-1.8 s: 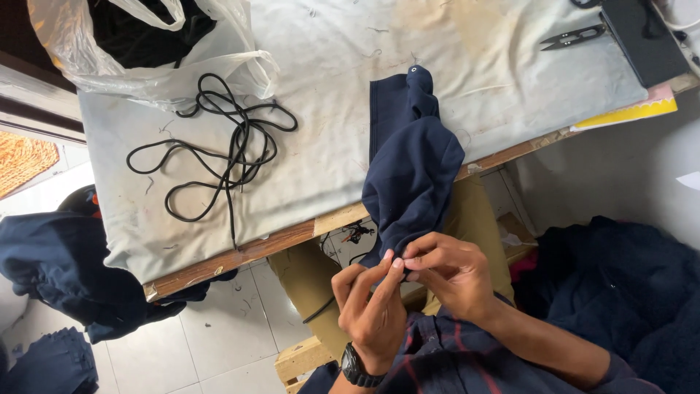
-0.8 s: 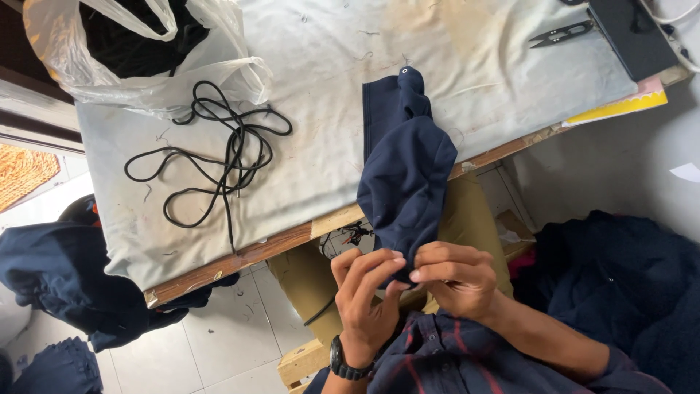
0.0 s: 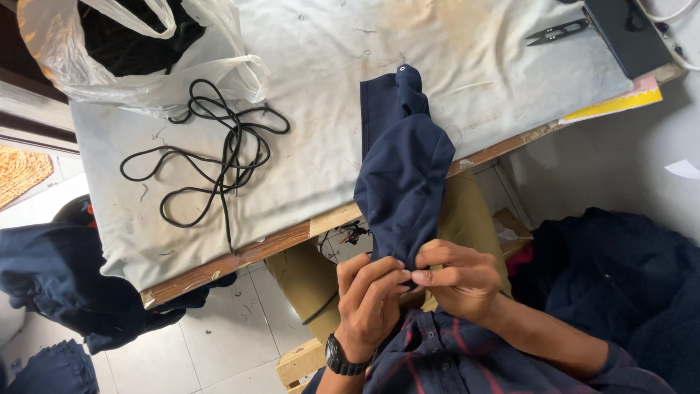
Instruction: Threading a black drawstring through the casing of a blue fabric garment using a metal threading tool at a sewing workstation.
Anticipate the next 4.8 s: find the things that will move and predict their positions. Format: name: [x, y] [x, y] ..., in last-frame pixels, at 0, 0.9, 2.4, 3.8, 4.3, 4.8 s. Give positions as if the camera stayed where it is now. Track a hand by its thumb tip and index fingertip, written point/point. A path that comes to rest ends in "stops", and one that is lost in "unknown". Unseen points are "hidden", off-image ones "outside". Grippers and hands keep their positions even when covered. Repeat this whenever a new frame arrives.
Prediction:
black drawstring: [318, 311] [321, 314] [326, 247] [328, 308] [329, 304] [330, 301]
left hand: [398, 281]/[406, 274] [386, 275]/[401, 284] [369, 284]/[362, 279] [411, 263]/[409, 263] [414, 256]/[414, 273] [418, 257]/[413, 264]
right hand: [415, 276]/[416, 279] [411, 284]/[406, 276] [468, 200]/[468, 204] [416, 258]/[410, 251] [411, 276]/[411, 259] [417, 259]/[421, 256]

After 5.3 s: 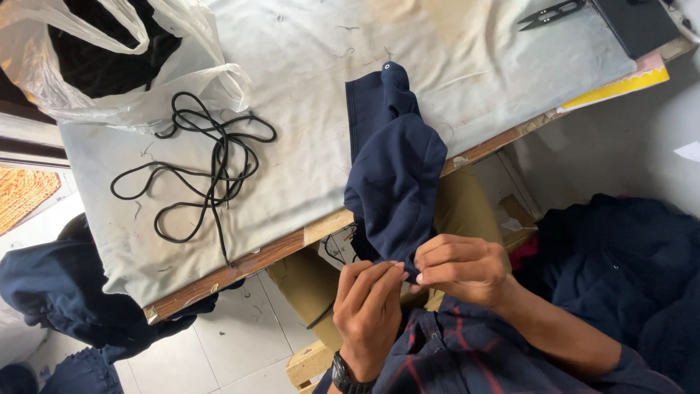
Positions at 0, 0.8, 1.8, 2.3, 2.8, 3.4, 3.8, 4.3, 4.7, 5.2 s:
black drawstring: [320, 317] [327, 306] [332, 305] [329, 307] [330, 310] [336, 300] [327, 311] [330, 305] [329, 303] [323, 310]
left hand: [400, 265]/[403, 270] [403, 277]/[414, 276] [417, 277]/[424, 277] [403, 267]/[415, 270] [401, 269]/[409, 280] [437, 293]/[453, 297] [406, 271]/[417, 274] [405, 280]/[418, 278] [404, 271]/[421, 266] [403, 268]/[411, 270]
right hand: [408, 283]/[418, 278] [419, 270]/[417, 268] [429, 269]/[426, 266] [431, 274]/[429, 272] [418, 293]/[429, 285] [415, 276]/[419, 276] [421, 281]/[426, 276] [415, 270]/[415, 267] [418, 279]/[428, 260] [415, 271]/[416, 267]

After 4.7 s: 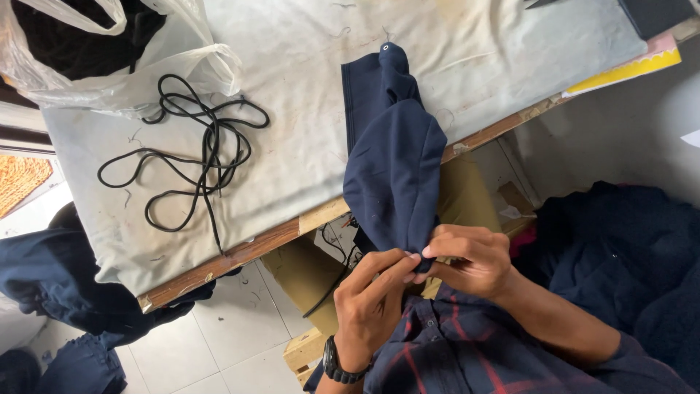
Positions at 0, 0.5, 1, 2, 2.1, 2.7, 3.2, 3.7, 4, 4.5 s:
black drawstring: [325, 295] [318, 303] [328, 293] [326, 293] [326, 295] [320, 301] [318, 303] [317, 303] [315, 306] [318, 301]
left hand: [401, 263]/[419, 258] [401, 260]/[409, 262] [407, 269]/[419, 271] [404, 278]/[417, 270] [406, 275]/[414, 267] [380, 282]/[399, 279] [382, 282]/[399, 284] [389, 277]/[404, 280] [411, 285]/[384, 266] [396, 273]/[394, 271]
right hand: [416, 270]/[426, 252] [413, 263]/[414, 259] [420, 272]/[427, 261] [424, 247]/[417, 257] [416, 255]/[418, 256] [420, 268]/[415, 248] [405, 274]/[425, 263] [401, 274]/[414, 276] [409, 257]/[420, 261] [409, 261]/[417, 263]

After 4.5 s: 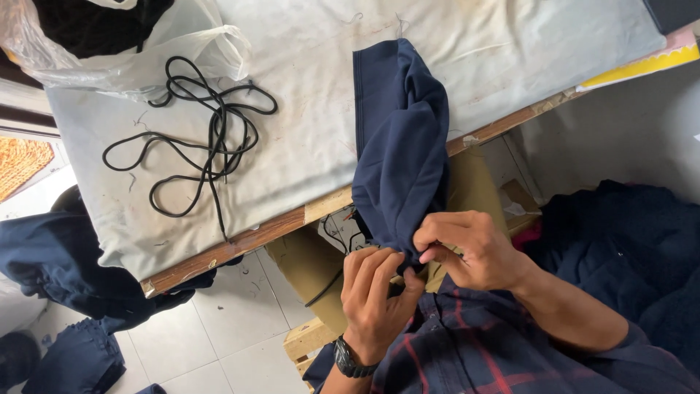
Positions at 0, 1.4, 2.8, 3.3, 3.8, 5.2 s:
navy blue fabric hood: [401, 155] [405, 168] [405, 149] [408, 141] stops
black drawstring: [325, 289] hidden [319, 304] [318, 307] [320, 302] [326, 294]
left hand: [404, 263]/[402, 261] [351, 253]/[354, 245] [395, 247]/[400, 268] [401, 243]/[407, 239] [401, 250]/[410, 243] [418, 262]/[415, 247]
right hand: [419, 251]/[426, 254] [480, 167]/[480, 173] [404, 258]/[405, 257] [402, 245]/[405, 238] [419, 250]/[412, 236] [419, 254]/[418, 239]

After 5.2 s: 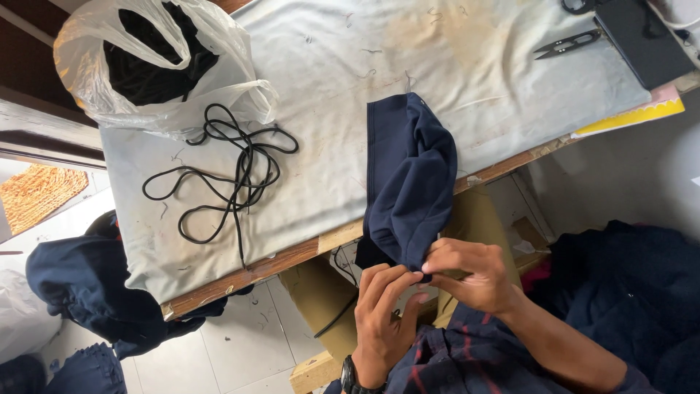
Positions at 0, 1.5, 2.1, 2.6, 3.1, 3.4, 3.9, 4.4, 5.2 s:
navy blue fabric hood: [411, 181] [307, 123] [291, 59] stops
black drawstring: [336, 318] [379, 265] [392, 203] [394, 208] [394, 206] [394, 204] [393, 203] stops
left hand: [422, 291]/[420, 277] outside/[312, 5] [333, 92]/[340, 85] [340, 99]/[342, 72] [345, 100]/[340, 85] [347, 101]/[344, 96] [343, 103]/[347, 97] [343, 103]/[338, 87] [353, 107]/[338, 100]
right hand: [423, 283]/[423, 269] [307, 118]/[305, 109] [342, 109]/[344, 100] [347, 98]/[348, 72] [348, 102]/[347, 84] [349, 103]/[349, 90] [349, 99]/[349, 90] [349, 101]/[353, 90] [349, 100]/[347, 92]

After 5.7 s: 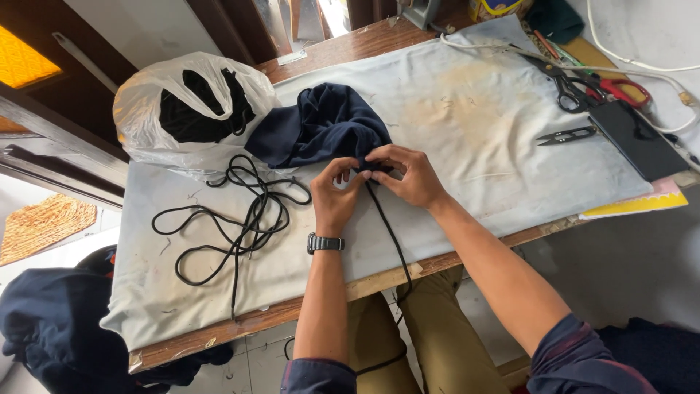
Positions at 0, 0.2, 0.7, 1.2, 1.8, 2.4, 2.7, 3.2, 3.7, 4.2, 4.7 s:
navy blue fabric hood: [320, 129] [322, 129] [322, 127] [321, 131] [320, 129] [317, 128] [321, 147] stops
left hand: [369, 172]/[358, 164] [368, 168]/[362, 160] [366, 170]/[362, 172] [341, 164]/[345, 168] [368, 168]/[367, 167] [369, 171]/[363, 178] [382, 198]/[371, 191] [370, 177]/[364, 175] [364, 168]/[351, 161] [375, 181]/[370, 163] [385, 187]/[379, 172]
right hand: [369, 173]/[366, 158] [368, 180]/[368, 162] [368, 184]/[371, 170] [362, 181]/[367, 171] [364, 185]/[374, 179] [368, 193]/[373, 185] [386, 208]/[381, 203] [376, 200]/[376, 193] [376, 192]/[375, 176] [376, 183]/[377, 167] [380, 183]/[382, 168]

